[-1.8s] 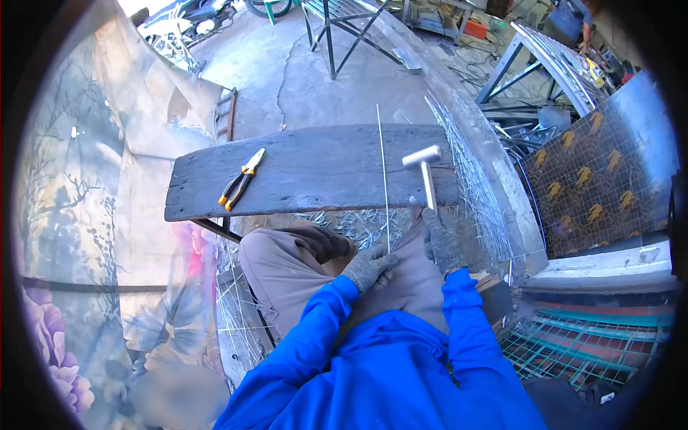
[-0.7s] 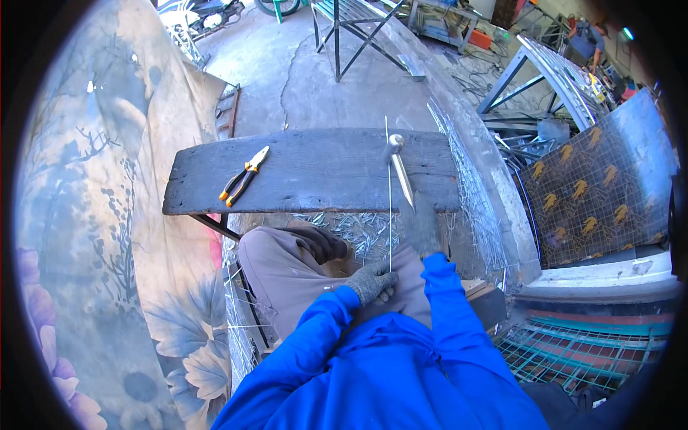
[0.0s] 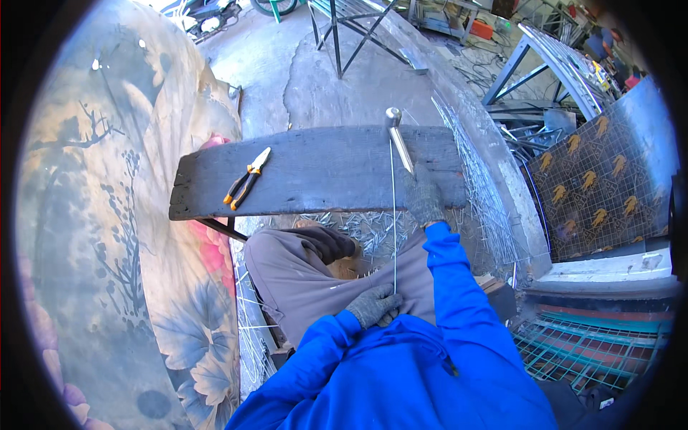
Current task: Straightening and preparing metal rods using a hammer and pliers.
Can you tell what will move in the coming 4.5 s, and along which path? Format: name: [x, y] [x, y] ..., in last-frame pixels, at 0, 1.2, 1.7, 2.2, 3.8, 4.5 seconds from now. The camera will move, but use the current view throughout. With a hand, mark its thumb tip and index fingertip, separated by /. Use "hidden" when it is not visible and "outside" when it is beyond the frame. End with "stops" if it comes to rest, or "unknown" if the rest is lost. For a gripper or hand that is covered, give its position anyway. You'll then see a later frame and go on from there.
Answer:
steel hammer: [400, 142] [406, 170] [411, 148] [415, 164] [407, 167] [414, 172]
smooth thin metal rod: [393, 210] [395, 201] [391, 196] [413, 136] [372, 172] [409, 175]
left hand: [400, 297]/[398, 307] [402, 293]/[399, 301] [398, 284]/[395, 293] [413, 161]/[419, 188] [381, 225]/[384, 237] [411, 280]/[406, 281]
right hand: [403, 174]/[413, 172] [410, 207]/[415, 210] [412, 175]/[417, 176] [406, 208]/[421, 207] [411, 196]/[412, 196] [413, 228]/[410, 218]

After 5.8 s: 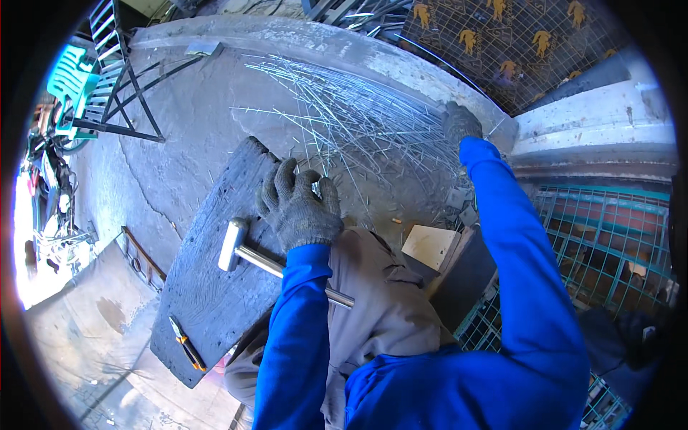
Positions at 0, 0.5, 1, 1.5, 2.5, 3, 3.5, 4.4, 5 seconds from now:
orange and black pliers: [186, 344] [186, 344] [186, 344] [186, 344] [186, 344] [186, 344] [186, 329] [187, 320] [210, 349]
thin metal rod with cross stubs: hidden hidden hidden [497, 250] [275, 308] [284, 278] [271, 251] [273, 254] [276, 243]
left hand: [335, 181]/[326, 176] [342, 182]/[332, 176] [339, 183]/[330, 177] [333, 184]/[324, 171] [281, 311]/[279, 298] [209, 330]/[189, 330] [196, 317]/[190, 320] [196, 313]/[195, 320] [214, 331]/[220, 318]
right hand: [451, 115]/[455, 112] [377, 146]/[380, 141] [362, 147]/[368, 139] [487, 233]/[475, 226] [309, 352]/[307, 346] [334, 311]/[327, 303] [348, 273]/[347, 271] [334, 286]/[341, 290] [339, 275]/[334, 270]

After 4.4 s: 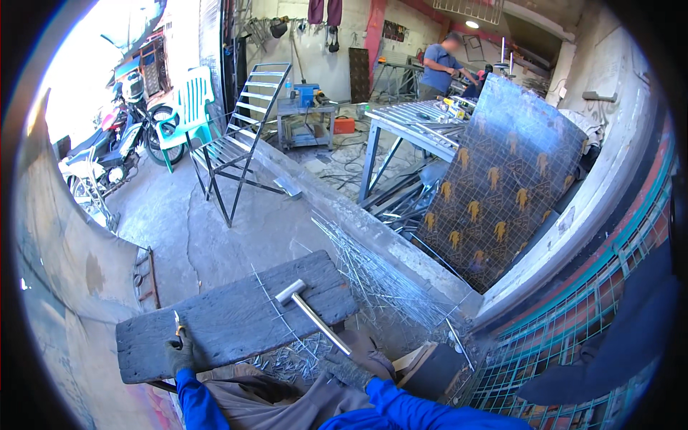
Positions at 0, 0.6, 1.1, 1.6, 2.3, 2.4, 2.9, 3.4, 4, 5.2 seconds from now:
orange and black pliers: [179, 331] [209, 344] [264, 354] [256, 354] [249, 360] [250, 358] [254, 360] [275, 386] [224, 406] [256, 410]
thin metal rod with cross stubs: [288, 324] [288, 323] [281, 272] [288, 302] [311, 325] [314, 328] [319, 326] [345, 317] [267, 337] [301, 355]
left hand: [184, 338]/[174, 344] [210, 345]/[218, 343] [270, 363]/[273, 354] [267, 362]/[270, 353] [258, 367]/[263, 347] [259, 366]/[264, 347] [262, 369]/[267, 353] [287, 397]/[295, 376] [254, 419]/[242, 396] [291, 427]/[287, 409]
right hand: [321, 362]/[323, 370] [323, 363]/[320, 361] [331, 351]/[325, 348] [347, 347]/[349, 344] [380, 346]/[380, 339] [380, 347]/[380, 340] [386, 342]/[384, 337] [388, 298]/[393, 290] [340, 322]/[346, 300] [334, 341]/[335, 331]

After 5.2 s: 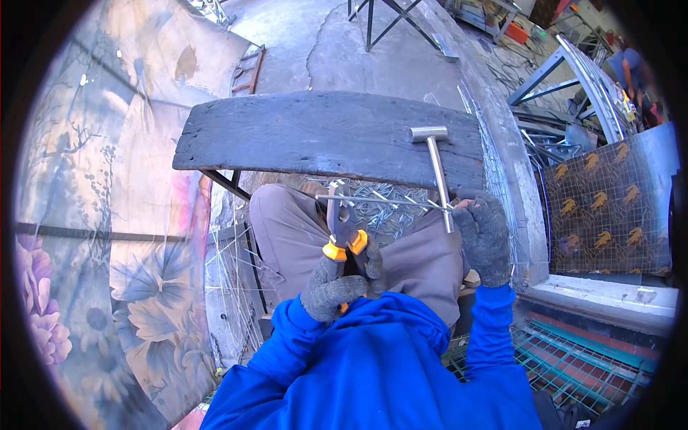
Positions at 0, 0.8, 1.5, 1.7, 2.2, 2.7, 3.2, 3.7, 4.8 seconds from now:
orange and black pliers: [345, 246] [365, 252] [376, 258] [377, 259] [375, 259] [375, 262] [374, 261] [380, 264] [405, 269]
thin metal rod with cross stubs: [414, 204] [428, 230] [445, 225] [445, 224] [447, 226] [446, 228] [447, 228] [461, 234] [452, 233]
left hand: [366, 287]/[371, 260] [371, 292]/[385, 259] [374, 301]/[396, 262] [373, 300]/[395, 263] [373, 300]/[400, 265] [373, 303]/[398, 266] [377, 296]/[397, 278] [389, 294]/[391, 274] [401, 306]/[425, 272]
right hand: [459, 211]/[465, 202] [440, 244]/[436, 239] [463, 242]/[466, 241] [464, 243]/[466, 242] [464, 243]/[466, 239] [463, 241]/[463, 241] [465, 245]/[466, 244] [479, 242]/[479, 245] [463, 241]/[462, 244]

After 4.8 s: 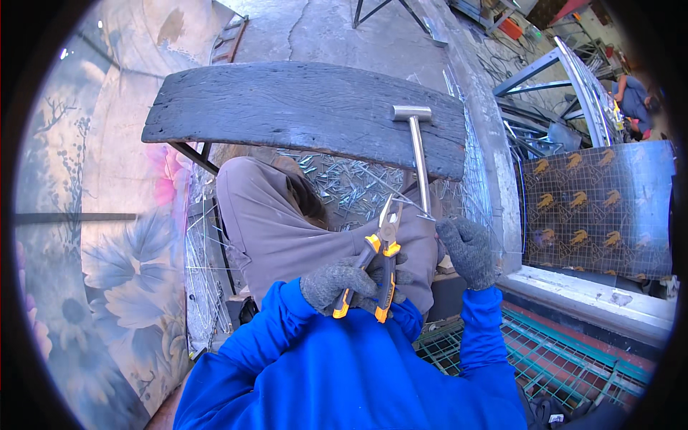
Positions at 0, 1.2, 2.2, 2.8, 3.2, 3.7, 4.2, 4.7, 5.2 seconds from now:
orange and black pliers: [380, 253] [375, 255] [377, 260] [375, 253] [383, 258] [383, 261] [363, 244] [391, 264] [375, 254]
thin metal rod with cross stubs: [430, 217] [421, 216] [419, 218] [419, 206] [410, 209] [409, 215] [446, 206] [412, 209] [387, 195]
left hand: [374, 293]/[400, 257] [371, 289]/[389, 271] [377, 305]/[391, 281] [367, 290]/[385, 256] [371, 309]/[397, 274] [382, 302]/[395, 283] [365, 273]/[379, 248] [386, 306]/[400, 282] [370, 290]/[388, 269]
right hand: [441, 227]/[439, 230] [439, 228]/[445, 236] [436, 230]/[443, 237] [434, 220]/[434, 222] [425, 222]/[426, 221] [425, 227]/[429, 230] [452, 209]/[443, 208] [431, 209]/[420, 197] [430, 224]/[428, 213]

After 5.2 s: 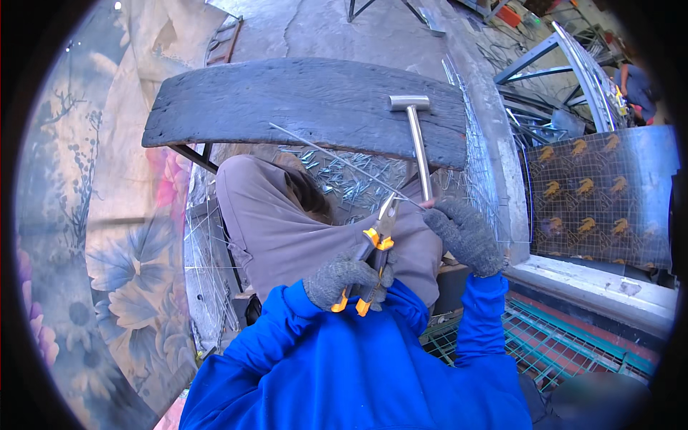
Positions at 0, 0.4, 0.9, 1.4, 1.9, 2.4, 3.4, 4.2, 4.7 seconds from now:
orange and black pliers: [375, 246] [376, 252] [375, 250] [373, 251] [372, 253] [386, 256] [374, 257] [379, 259] [373, 256]
thin metal rod with cross stubs: [386, 186] [380, 187] [380, 186] [382, 183] [372, 188] [416, 155] [348, 173] [330, 159] [339, 166]
left hand: [371, 282]/[390, 261] [371, 296]/[393, 260] [368, 296]/[390, 260] [373, 293]/[389, 266] [370, 296]/[388, 270] [379, 297]/[397, 262] [374, 301]/[387, 272] [377, 302]/[398, 273] [369, 296]/[389, 275]
right hand: [431, 213]/[429, 202] [423, 220]/[419, 219] [424, 218]/[420, 218] [423, 216]/[420, 223] [422, 223]/[423, 221] [444, 191]/[428, 185] [428, 220]/[423, 230] [427, 220]/[426, 225] [422, 221]/[421, 222]

